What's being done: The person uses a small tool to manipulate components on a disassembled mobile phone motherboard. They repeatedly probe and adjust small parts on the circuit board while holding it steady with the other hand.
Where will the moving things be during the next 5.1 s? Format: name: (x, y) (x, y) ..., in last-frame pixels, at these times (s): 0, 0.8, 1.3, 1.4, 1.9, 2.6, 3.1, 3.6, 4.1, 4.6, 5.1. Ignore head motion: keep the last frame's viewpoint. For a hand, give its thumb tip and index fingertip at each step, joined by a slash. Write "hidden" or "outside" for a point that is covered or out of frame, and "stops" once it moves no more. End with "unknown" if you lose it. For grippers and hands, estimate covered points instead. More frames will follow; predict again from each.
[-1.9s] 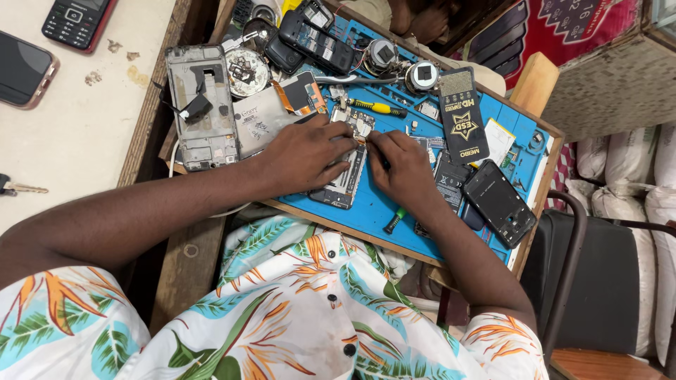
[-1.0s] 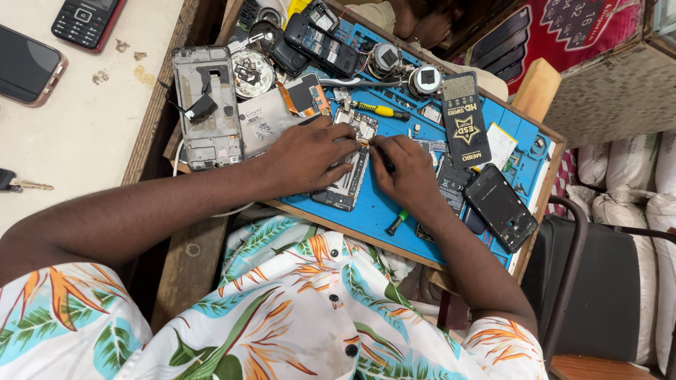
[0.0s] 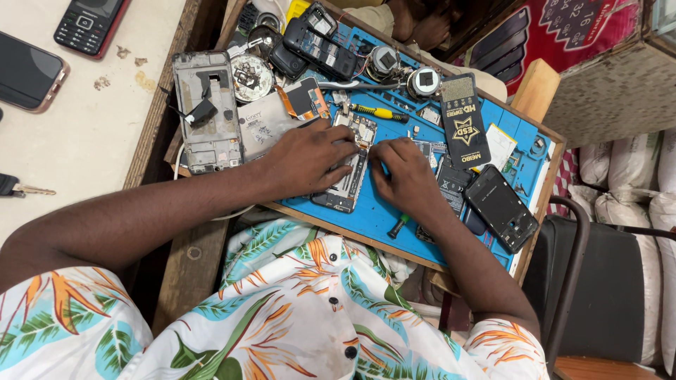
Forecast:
thin black antenna cable: hidden hidden hidden hidden hidden hidden hidden hidden (377, 163) (392, 157) (387, 152)
left hand: (346, 174)/(353, 152) (346, 174)/(354, 152) (345, 174)/(352, 153) (346, 174)/(352, 153) (346, 175)/(352, 154) (345, 176)/(351, 155) (343, 177)/(352, 154) (344, 177)/(352, 156) (369, 202)/(375, 161) (366, 170)/(367, 175) (360, 162)/(360, 164)
right hand: (374, 164)/(373, 154) (375, 156)/(378, 148) (374, 155)/(377, 147) (374, 156)/(377, 148) (375, 153)/(378, 145) (376, 154)/(378, 141) (377, 145)/(379, 135) (379, 135)/(384, 130) (397, 158)/(390, 156) (431, 134)/(429, 135) (437, 130)/(434, 132)

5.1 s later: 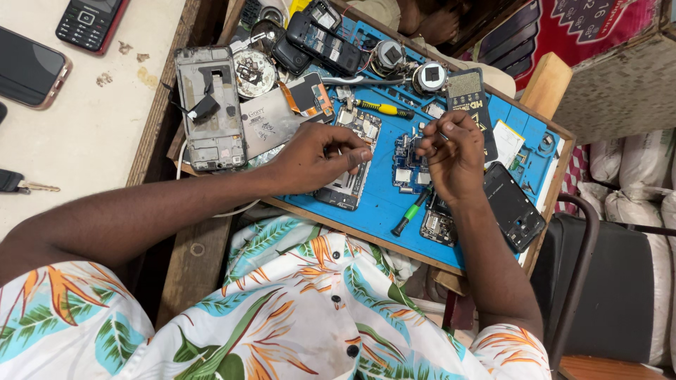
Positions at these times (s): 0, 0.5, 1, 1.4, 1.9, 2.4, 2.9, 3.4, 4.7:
thin black antenna cable: (395, 146) (390, 162) (375, 168) (384, 160) (382, 163) (367, 172) (362, 174) stops
left hand: (367, 155)/(367, 158) (372, 177)/(370, 181) (369, 178)/(363, 177) (368, 174)/(363, 175) (355, 190)/(353, 186) (357, 220)/(344, 212) (357, 220)/(343, 214) (356, 223)/(343, 215) (355, 227)/(340, 222)
right hand: (447, 123)/(444, 125) (431, 135)/(427, 137) (380, 170)/(378, 162) (398, 157)/(400, 149) (409, 147)/(407, 141) (380, 156)/(378, 150) (372, 156)/(371, 153) (376, 158)/(374, 155) (385, 172)/(368, 161)

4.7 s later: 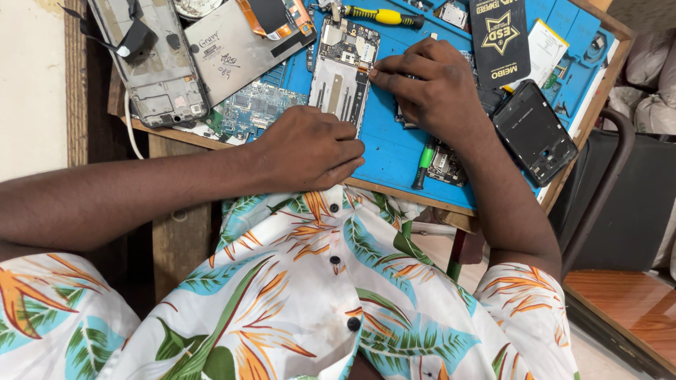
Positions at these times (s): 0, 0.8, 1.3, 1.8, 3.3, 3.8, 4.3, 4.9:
thin black antenna cable: (362, 100) (357, 103) (356, 105) (355, 106) (358, 105) (359, 103) (365, 88) (370, 85)
left hand: (358, 165)/(340, 159) (349, 171)/(336, 161) (351, 171)/(335, 163) (347, 170)/(333, 161) (351, 176)/(335, 163) (352, 170)/(347, 144) stops
right hand: (395, 90)/(374, 77) (362, 111)/(374, 85) (366, 112)/(373, 87) (364, 114)/(374, 89) (368, 122)/(373, 84) (368, 121)/(372, 84) (385, 82)/(379, 74) (389, 80)/(386, 63)

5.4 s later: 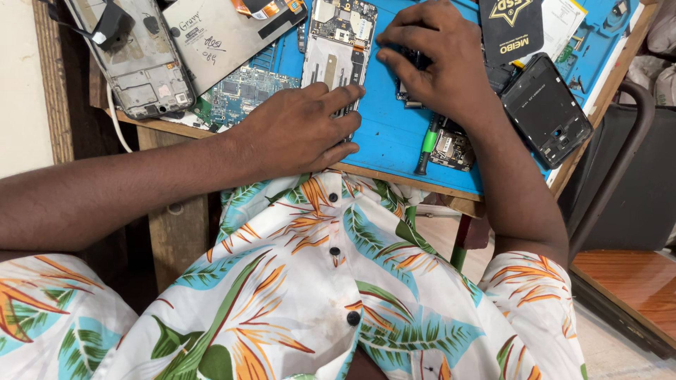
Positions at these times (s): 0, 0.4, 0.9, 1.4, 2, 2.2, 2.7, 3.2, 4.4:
thin black antenna cable: (370, 65) (371, 69) (386, 75) (363, 90) (367, 148) (362, 155) (364, 104) (374, 103) (374, 108)
left hand: (348, 150)/(340, 124) (356, 143)/(357, 108) (371, 117)/(372, 104) (355, 79)/(351, 73) (366, 125)/(359, 118) (369, 120)/(361, 112) (359, 96)/(360, 87) (359, 107)/(359, 90) (362, 89)/(352, 83)
right hand: (389, 55)/(390, 42) (389, 48)/(392, 41) (415, 57)/(415, 48) (444, 145)/(437, 136) (374, 137)/(392, 126) (368, 132)/(389, 117) (372, 98)/(402, 92) (386, 72)/(387, 73) (385, 69)/(377, 66)

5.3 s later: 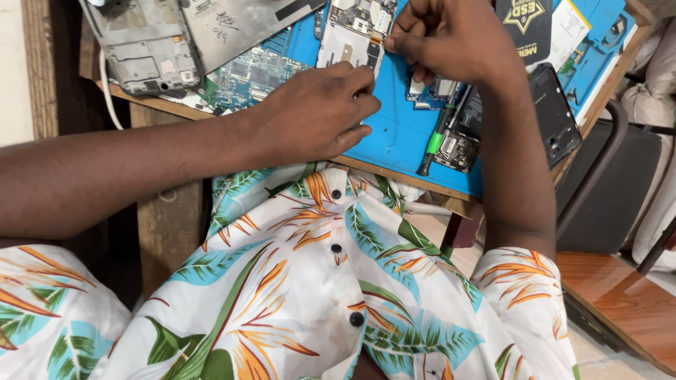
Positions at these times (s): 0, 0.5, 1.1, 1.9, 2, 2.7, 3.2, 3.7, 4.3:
thin black antenna cable: (394, 97) (399, 99) (405, 93) (394, 89) (402, 85) hidden hidden hidden hidden
grey phone mid-frame: (139, 26) (139, 26) (139, 26) (139, 26) (139, 26) (139, 26) (139, 26) (139, 26) outside
silver display panel with orange flex cable: (248, 15) (248, 15) (248, 15) (248, 15) (248, 15) (248, 15) (248, 15) (248, 15) outside
left hand: (361, 137)/(361, 115) (360, 137)/(359, 115) (362, 136)/(361, 115) (391, 37)/(383, 17) (389, 35)/(381, 24) (390, 13)/(387, 9) outside/(389, 17) outside/(391, 7) (368, 34)/(362, 24)
right hand: (390, 40)/(401, 47) (389, 39)/(397, 45) (393, 39)/(400, 42) (391, 49)/(393, 44) (396, 43)/(395, 40) (392, 42)/(412, 4) (406, 25)/(417, 4) (410, 6)/outside (400, 27)/(406, 17)

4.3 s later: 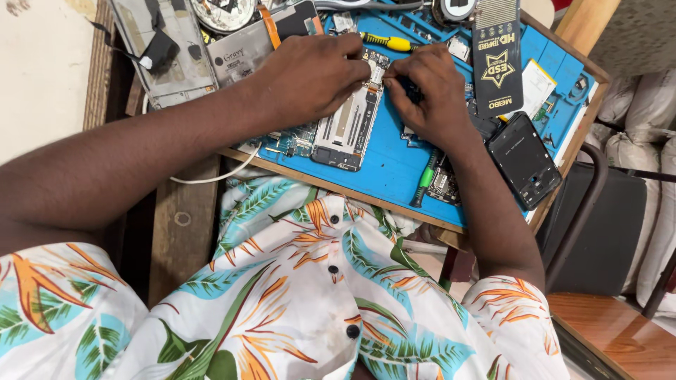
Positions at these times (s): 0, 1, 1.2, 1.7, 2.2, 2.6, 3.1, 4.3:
grey phone mid-frame: (164, 44) (153, 50) (138, 34) stops
right hand: (388, 82)/(393, 74) (386, 90)/(387, 78) (385, 93)/(385, 79) (385, 87)/(386, 76) (385, 92)/(384, 80) (397, 102)/(387, 81) (395, 110)/(385, 80) (385, 102)/(384, 87)

